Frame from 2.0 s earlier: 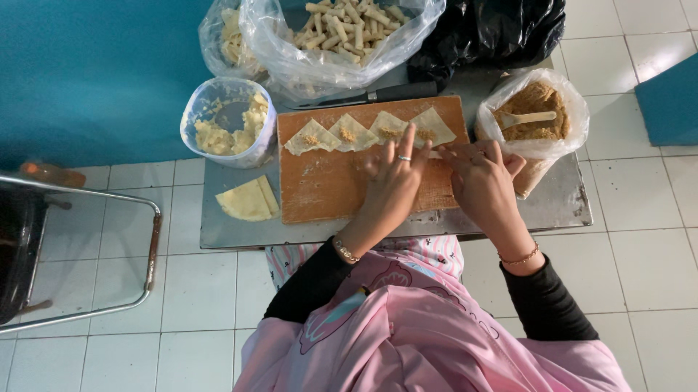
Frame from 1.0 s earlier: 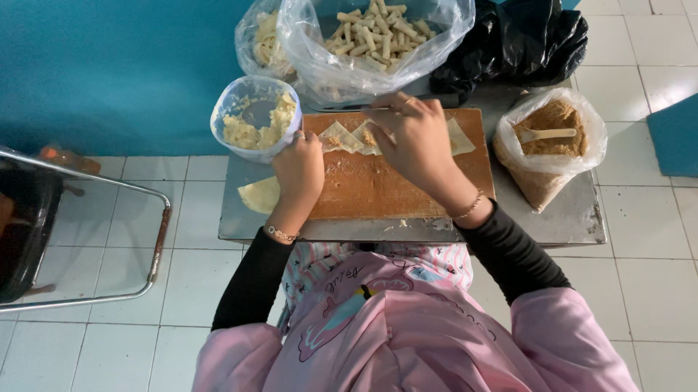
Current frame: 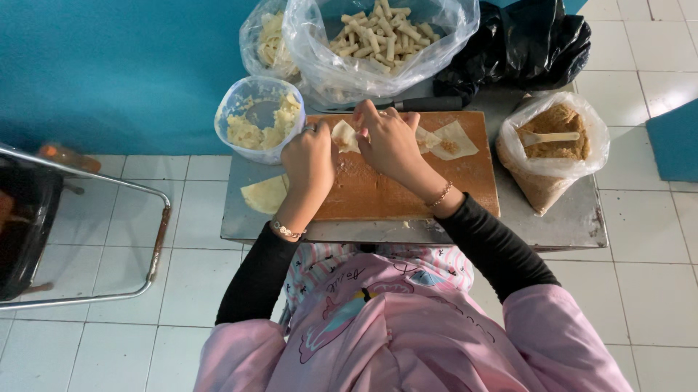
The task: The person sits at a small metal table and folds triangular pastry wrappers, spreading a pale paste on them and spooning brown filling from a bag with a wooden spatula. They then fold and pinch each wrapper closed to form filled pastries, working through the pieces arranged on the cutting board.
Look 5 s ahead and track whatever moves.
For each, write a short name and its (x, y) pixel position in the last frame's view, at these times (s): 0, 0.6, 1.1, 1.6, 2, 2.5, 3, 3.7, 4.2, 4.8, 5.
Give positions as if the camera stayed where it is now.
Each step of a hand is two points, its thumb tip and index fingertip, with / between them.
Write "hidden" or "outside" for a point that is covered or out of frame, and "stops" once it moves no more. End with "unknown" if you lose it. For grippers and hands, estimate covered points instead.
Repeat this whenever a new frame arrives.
triangular pastry wrapper with brown filling: (345, 136) (381, 190) (382, 188) (382, 185) (380, 194) (381, 189) (377, 186) stops
left hand: (328, 143)/(323, 138) (371, 191)/(365, 190) (375, 192)/(377, 179) (379, 196)/(381, 182) (378, 215)/(382, 200) (377, 198)/(377, 193) (378, 196)/(371, 184) (377, 196)/(374, 192) (375, 193)/(375, 189) stops
right hand: (361, 138)/(360, 117) (398, 194)/(402, 167) (393, 205)/(405, 165) (391, 207)/(395, 173) (392, 216)/(389, 184) (387, 210)/(393, 182) (387, 196)/(382, 194) (384, 197)/(386, 192) (393, 196)/(384, 185) (392, 194)/(386, 186) (386, 190)/(387, 182)

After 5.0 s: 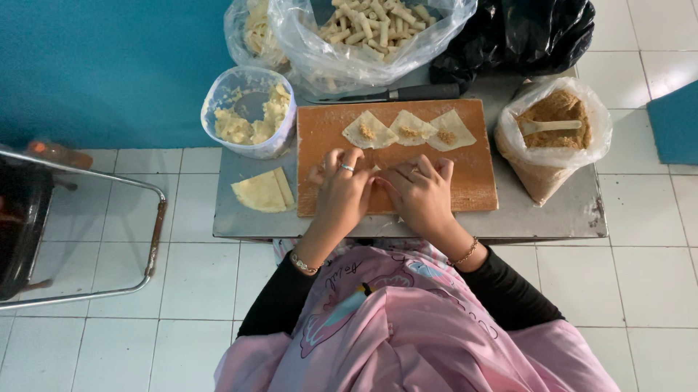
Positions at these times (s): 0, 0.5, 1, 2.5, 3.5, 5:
triangular pastry wrapper with brown filling: (375, 172) (376, 167) (371, 157) hidden hidden hidden
triangular pastry wrapper with brown filling: (369, 131) (369, 131) (369, 131) (369, 129) (385, 180) (384, 180)
left hand: (370, 182)/(373, 177) (360, 187)/(371, 162) (354, 185)/(368, 157) (355, 132)/(354, 132) (382, 196)/(386, 179) (386, 201)/(382, 191)
right hand: (382, 182)/(383, 173) (386, 185)/(381, 168) (383, 176)/(377, 156) (388, 136)/(389, 129) (398, 196)/(402, 172) (401, 196)/(393, 188)

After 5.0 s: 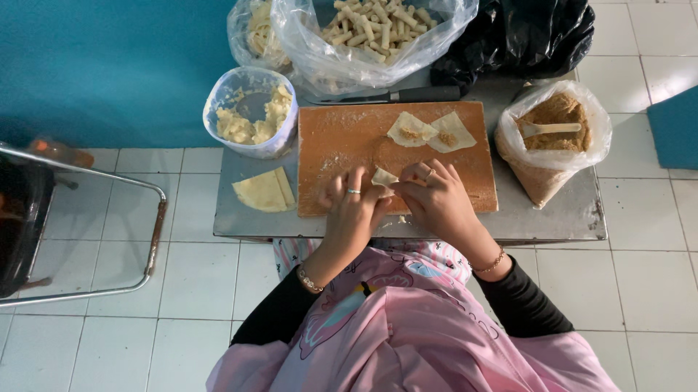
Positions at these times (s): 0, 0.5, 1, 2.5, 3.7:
triangular pastry wrapper with brown filling: (384, 182) (380, 180) (381, 179) (370, 168) hidden
left hand: (386, 202)/(382, 193) (376, 197)/(379, 189) (383, 193)/(377, 188) (357, 180)/(361, 149) (394, 137)/(383, 133)
right hand: (401, 197)/(393, 189) (396, 195)/(392, 190) (393, 194)/(388, 183) (391, 184)/(379, 160) (432, 132)/(435, 122)

